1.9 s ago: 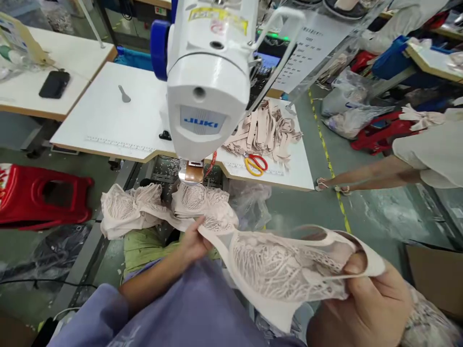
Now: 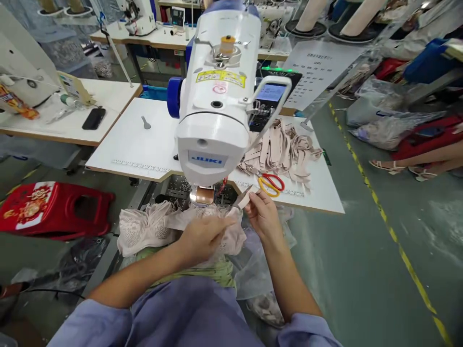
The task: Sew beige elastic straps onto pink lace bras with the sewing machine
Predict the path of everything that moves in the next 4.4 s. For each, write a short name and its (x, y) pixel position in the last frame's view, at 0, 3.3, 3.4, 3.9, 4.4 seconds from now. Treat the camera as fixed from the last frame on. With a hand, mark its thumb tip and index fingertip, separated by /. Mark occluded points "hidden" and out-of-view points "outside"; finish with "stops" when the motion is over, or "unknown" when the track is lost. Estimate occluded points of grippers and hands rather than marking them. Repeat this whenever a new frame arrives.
pink lace bra: (221, 234) (190, 226) (190, 228) (193, 242) (193, 250)
beige elastic strap: hidden (239, 188) (235, 193) (198, 228) (204, 228)
left hand: (222, 228)/(230, 218) (184, 216)/(188, 218) (185, 217)/(186, 224) (195, 233)/(195, 239) (200, 233)/(195, 243)
right hand: (249, 194)/(249, 195) (247, 177)/(252, 170) (234, 202)/(236, 197) (200, 225)/(200, 231) (206, 228)/(202, 224)

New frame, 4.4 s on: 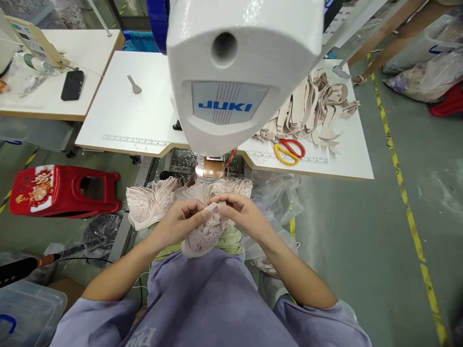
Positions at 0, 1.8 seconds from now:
pink lace bra: (204, 231) (208, 204)
beige elastic strap: (214, 206) (215, 171)
left hand: (211, 213)/(205, 223) (209, 187)/(219, 179)

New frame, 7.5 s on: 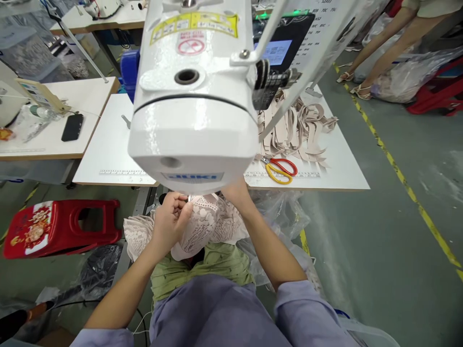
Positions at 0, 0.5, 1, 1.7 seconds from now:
pink lace bra: (206, 224) (220, 252) (225, 245) (222, 248)
beige elastic strap: hidden (237, 242) (245, 256) (248, 258)
left hand: (190, 203)/(186, 200) (203, 238)/(204, 237) (219, 212)/(213, 211) (203, 220)/(204, 219)
right hand: (212, 172)/(215, 176) (237, 237)/(240, 242) (245, 248)/(246, 251) (248, 251)/(248, 253)

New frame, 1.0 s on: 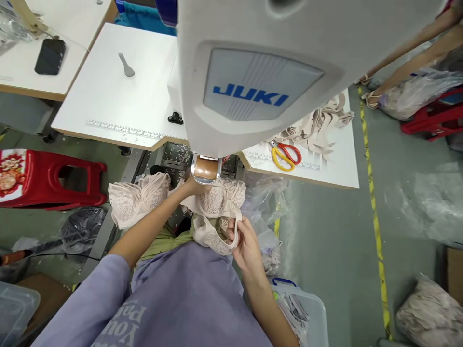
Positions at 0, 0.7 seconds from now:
left hand: (214, 187)/(208, 184) (198, 191)/(199, 190)

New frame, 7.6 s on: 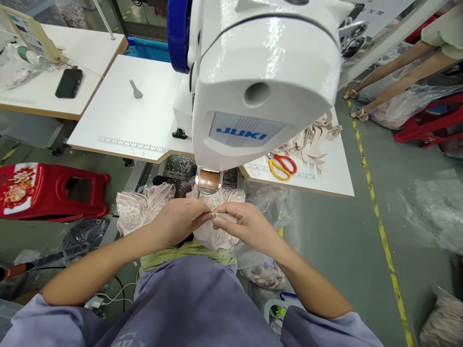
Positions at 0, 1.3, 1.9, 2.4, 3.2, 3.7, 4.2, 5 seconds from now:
pink lace bra: (214, 227) (209, 211) (209, 208) (223, 202) (222, 200) (221, 199) (216, 200) (171, 234)
beige elastic strap: (223, 217) (215, 182) (223, 187) hidden hidden hidden hidden (162, 198)
left hand: (210, 214)/(207, 218) (192, 188)/(203, 183) (190, 191)/(206, 184) (199, 189)/(207, 185) (195, 189)/(199, 193) (192, 188)/(198, 188) (195, 185)/(195, 181) (156, 206)/(153, 216)
right hand: (214, 218)/(212, 224) (217, 187)/(213, 180) (219, 192)/(227, 173) (224, 177)/(222, 179) (222, 174)/(217, 176) (220, 173)/(214, 175) (222, 177)/(222, 169) (165, 198)/(164, 195)

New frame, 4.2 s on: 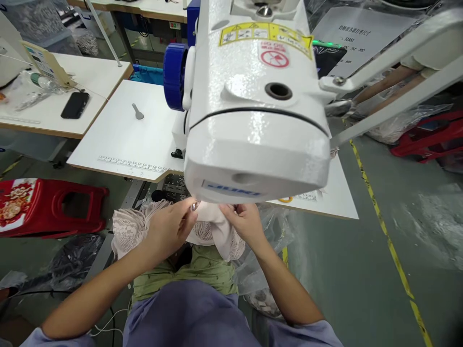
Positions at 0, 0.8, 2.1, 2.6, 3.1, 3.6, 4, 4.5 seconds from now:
pink lace bra: (214, 228) (166, 267) (207, 248) (205, 258) (197, 265) (195, 262) (190, 262) (201, 251)
beige elastic strap: hidden (158, 226) (191, 223) (188, 227) (190, 238) (192, 235) (188, 234) (185, 219)
red and yellow scissors: (285, 200) (285, 200) (285, 200) (277, 220) (205, 262) (212, 271) (202, 264) (250, 236)
left hand: (193, 213)/(193, 207) (151, 236)/(148, 246) (192, 229)/(186, 241) (188, 231)/(190, 241) (191, 238)/(195, 249) (191, 235)/(190, 246) (190, 236)/(193, 245) (181, 228)/(185, 221)
right hand: (221, 204)/(220, 194) (162, 226)/(160, 220) (237, 217)/(230, 209) (275, 225)/(278, 214) (212, 264)/(214, 247) (218, 277)/(219, 256) (208, 266)/(209, 248) (250, 240)/(253, 230)

